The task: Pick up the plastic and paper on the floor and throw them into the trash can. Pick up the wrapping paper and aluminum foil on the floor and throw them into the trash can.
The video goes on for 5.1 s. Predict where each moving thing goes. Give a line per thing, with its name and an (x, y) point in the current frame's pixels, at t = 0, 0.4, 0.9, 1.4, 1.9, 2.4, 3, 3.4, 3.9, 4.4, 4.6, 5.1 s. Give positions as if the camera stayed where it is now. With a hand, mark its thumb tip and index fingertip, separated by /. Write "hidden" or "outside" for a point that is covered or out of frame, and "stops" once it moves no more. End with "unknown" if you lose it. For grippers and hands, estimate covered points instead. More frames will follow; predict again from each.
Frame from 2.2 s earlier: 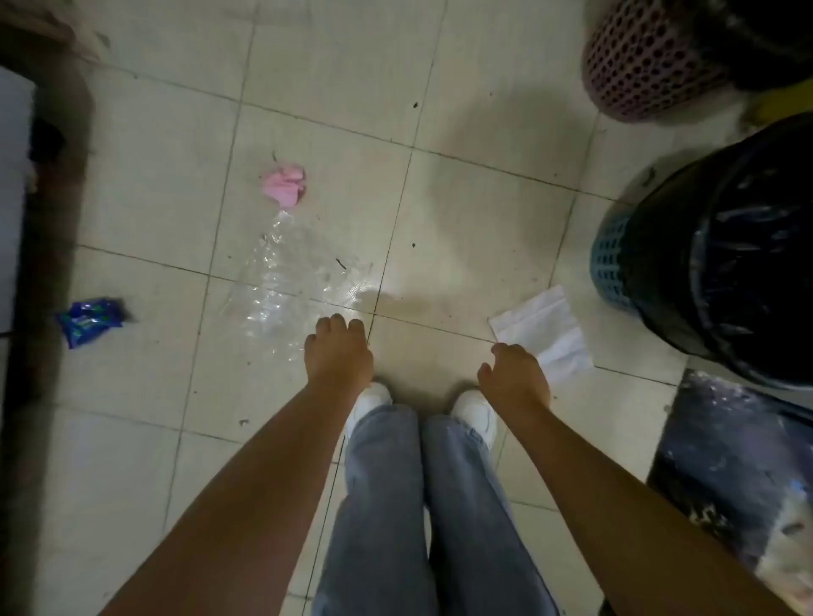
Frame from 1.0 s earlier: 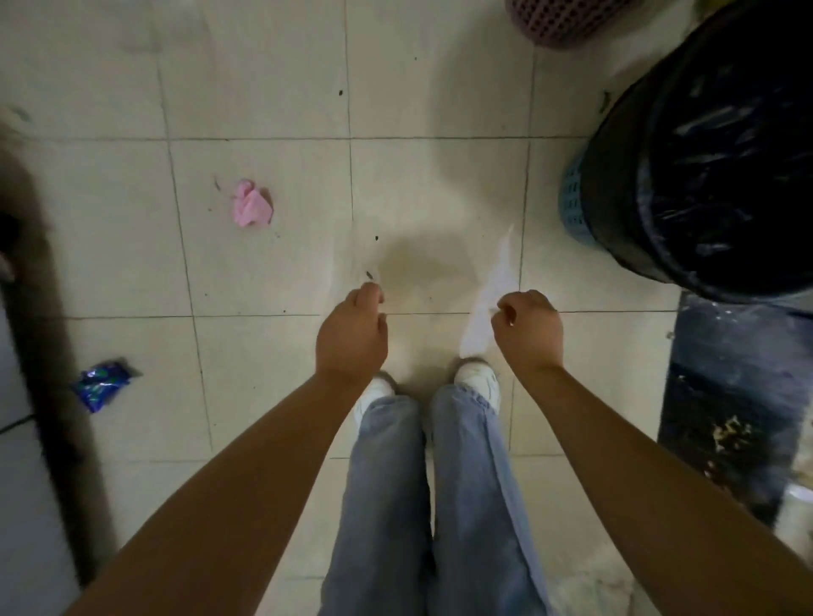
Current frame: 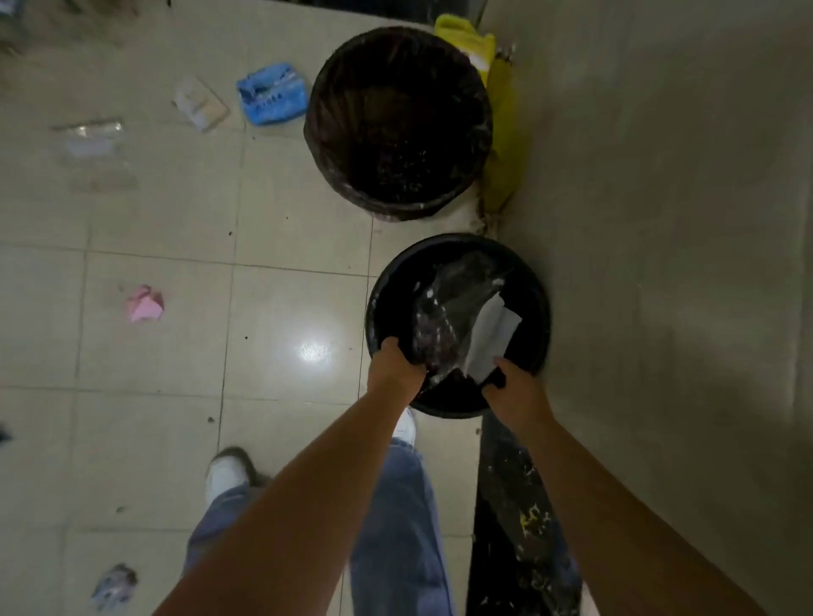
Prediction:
dark blue snack wrapper: outside outside outside outside outside outside outside outside (501, 348) (481, 345) stops
crumpled aluminum foil: (114, 586) (114, 586) (114, 586) (114, 586) (114, 586) (113, 583) outside (88, 479) (398, 341) (413, 300) (413, 300) hidden
left hand: (419, 363)/(400, 343) (227, 383)/(223, 354) outside outside (57, 568)/(44, 571) (97, 578)/(92, 579) outside outside (353, 362)/(365, 321) (428, 346)/(417, 313) (319, 314)/(305, 277) outside
right hand: (487, 386)/(489, 365) (330, 364)/(341, 320) outside outside outside outside outside outside (466, 409)/(480, 389) (499, 394)/(513, 370) (420, 326)/(437, 301) outside

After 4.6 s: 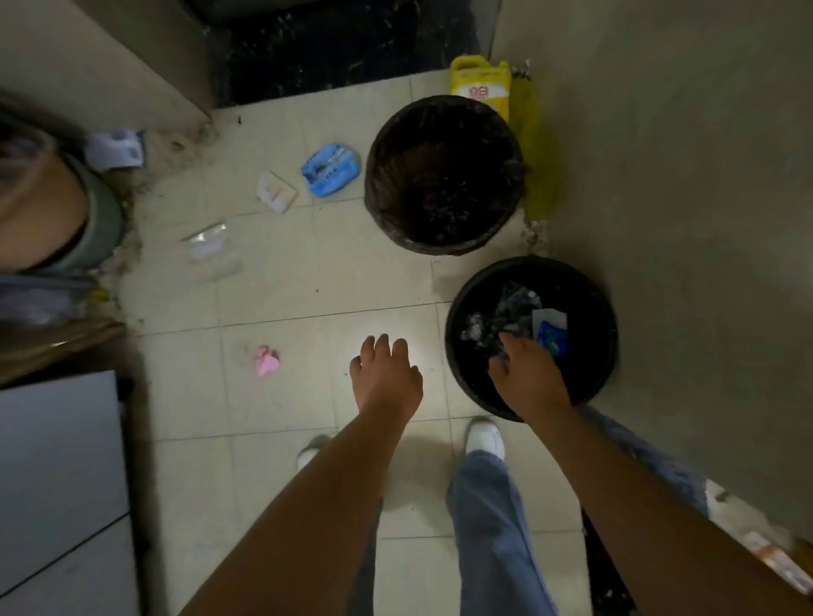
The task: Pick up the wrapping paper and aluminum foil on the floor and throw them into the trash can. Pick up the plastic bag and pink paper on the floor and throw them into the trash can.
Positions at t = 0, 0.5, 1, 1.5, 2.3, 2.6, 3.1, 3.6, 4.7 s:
clear zip bag: (210, 250) (210, 250) (210, 250) (210, 250) (198, 282) (234, 269) (498, 315) (536, 323) (519, 311)
crumpled pink paper: (267, 361) (267, 361) (267, 361) (267, 361) (265, 324) (313, 317) (511, 375) (522, 394) (562, 333)
left hand: (412, 359)/(395, 331) (54, 359)/(39, 324) (43, 292)/(37, 264) (199, 297)/(194, 278) (172, 302)/(167, 304) (198, 288)/(203, 294) (439, 308)/(446, 315) (495, 311)/(493, 318) (290, 111)/(306, 72)
right hand: (492, 355)/(502, 330) (138, 323)/(165, 279) (109, 285)/(122, 248) (255, 360)/(244, 350) (243, 319)/(253, 325) (279, 323)/(268, 333) (479, 385)/(475, 384) (522, 422)/(508, 417) (382, 148)/(422, 127)

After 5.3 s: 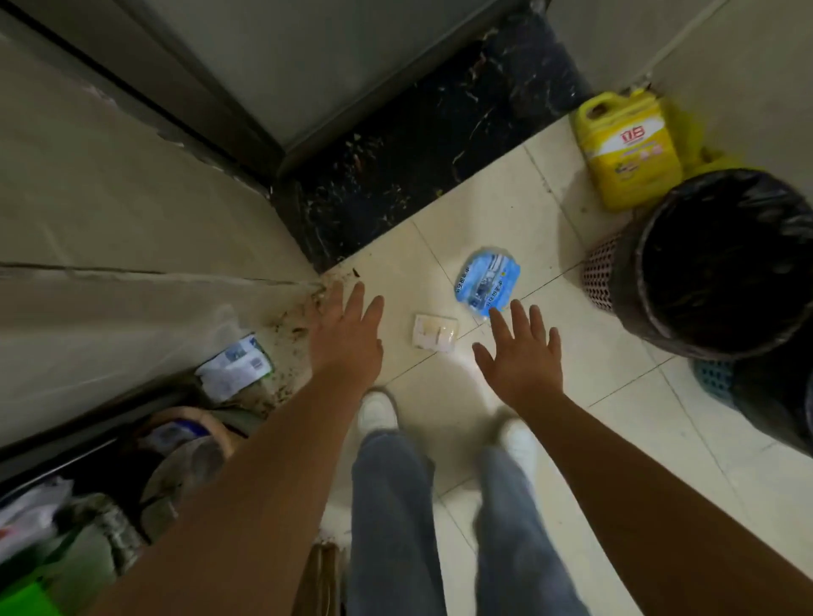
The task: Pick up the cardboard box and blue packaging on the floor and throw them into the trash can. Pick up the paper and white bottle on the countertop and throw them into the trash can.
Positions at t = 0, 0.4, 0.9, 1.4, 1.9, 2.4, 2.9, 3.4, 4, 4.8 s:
small beige cardboard box: (434, 333) (434, 333) (431, 338) (495, 322) outside outside hidden hidden hidden hidden
light blue plastic packaging: (486, 281) (486, 281) (492, 283) (558, 329) outside outside outside stops
left hand: (378, 331)/(377, 282) (405, 336)/(403, 309) (410, 329)/(410, 322) (459, 311)/(450, 312) outside outside outside outside unknown
right hand: (476, 341)/(493, 304) (465, 333)/(480, 312) (472, 309)/(476, 307) (559, 352)/(555, 353) outside outside outside outside unknown

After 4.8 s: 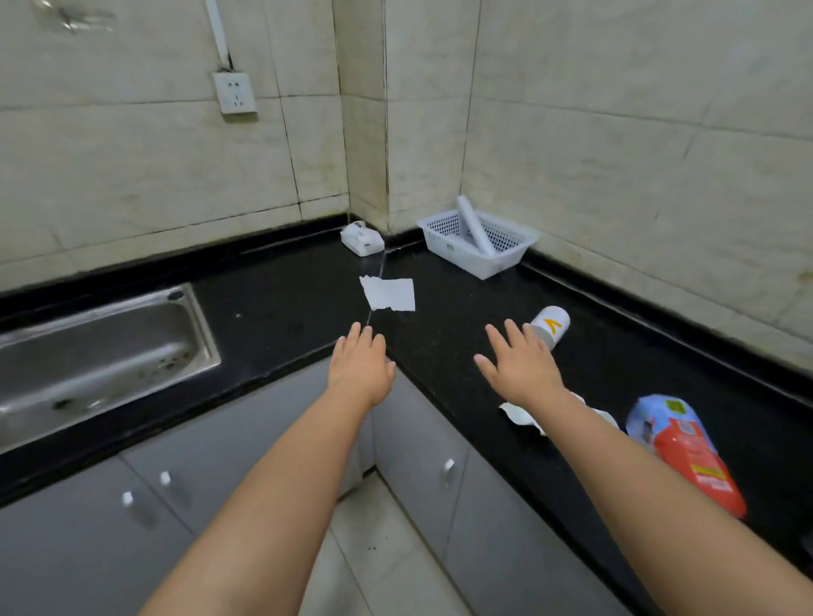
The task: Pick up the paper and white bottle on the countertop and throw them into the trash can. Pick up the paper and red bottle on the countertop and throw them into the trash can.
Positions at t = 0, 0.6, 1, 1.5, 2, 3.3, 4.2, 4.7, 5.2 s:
flat white paper towel: (389, 293) (389, 293) (388, 291) (414, 287) (634, 462) hidden hidden hidden hidden
white bottle with yellow mark: (547, 328) (547, 328) (538, 332) (498, 337) (760, 597) hidden hidden hidden hidden
left hand: (390, 355)/(376, 327) (387, 302)/(387, 295) (388, 301)/(387, 302) (417, 276)/(426, 279) (640, 417)/(632, 423) unknown
right hand: (477, 353)/(488, 321) (495, 312)/(517, 305) (500, 326)/(537, 318) (468, 319)/(501, 311) (649, 492)/(758, 541) unknown

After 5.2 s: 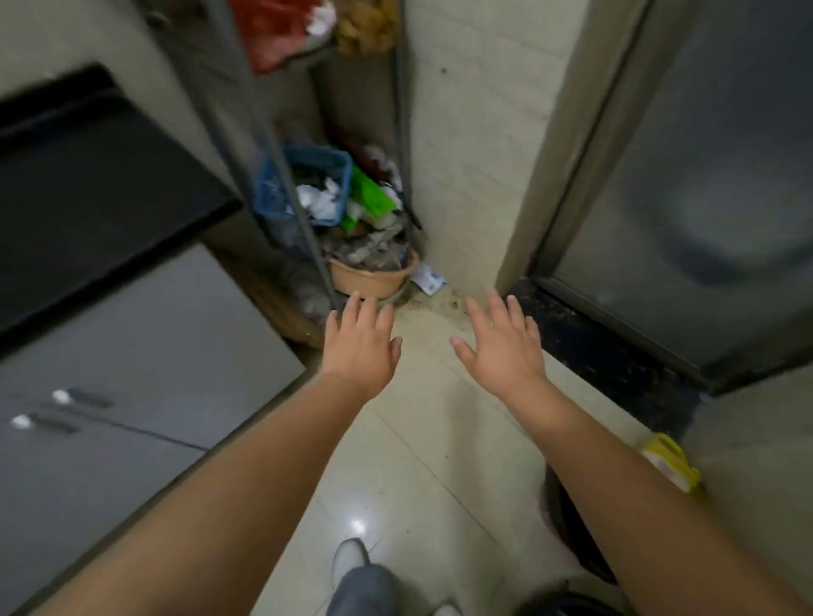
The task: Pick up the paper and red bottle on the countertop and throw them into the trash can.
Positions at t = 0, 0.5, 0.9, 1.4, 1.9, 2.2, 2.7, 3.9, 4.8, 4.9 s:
crumpled white paper towel: outside outside outside outside outside outside (403, 531) (632, 500) outside outside
red and blue labeled bottle: outside outside outside outside outside (30, 286) outside (592, 516) stops
left hand: (398, 332)/(386, 297) outside outside outside outside outside (345, 481)/(390, 459) (617, 486)/(617, 477) outside outside/(653, 593)
right hand: (454, 335)/(469, 293) outside outside outside outside outside outside (637, 569)/(652, 584) outside outside

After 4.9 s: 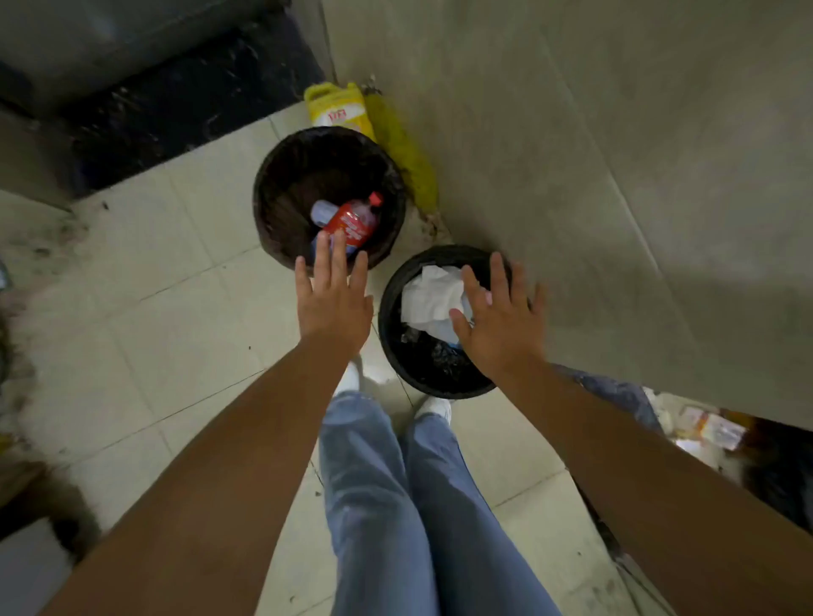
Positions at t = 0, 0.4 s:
left hand: (372, 290)/(358, 241) outside
right hand: (454, 307)/(470, 261) outside

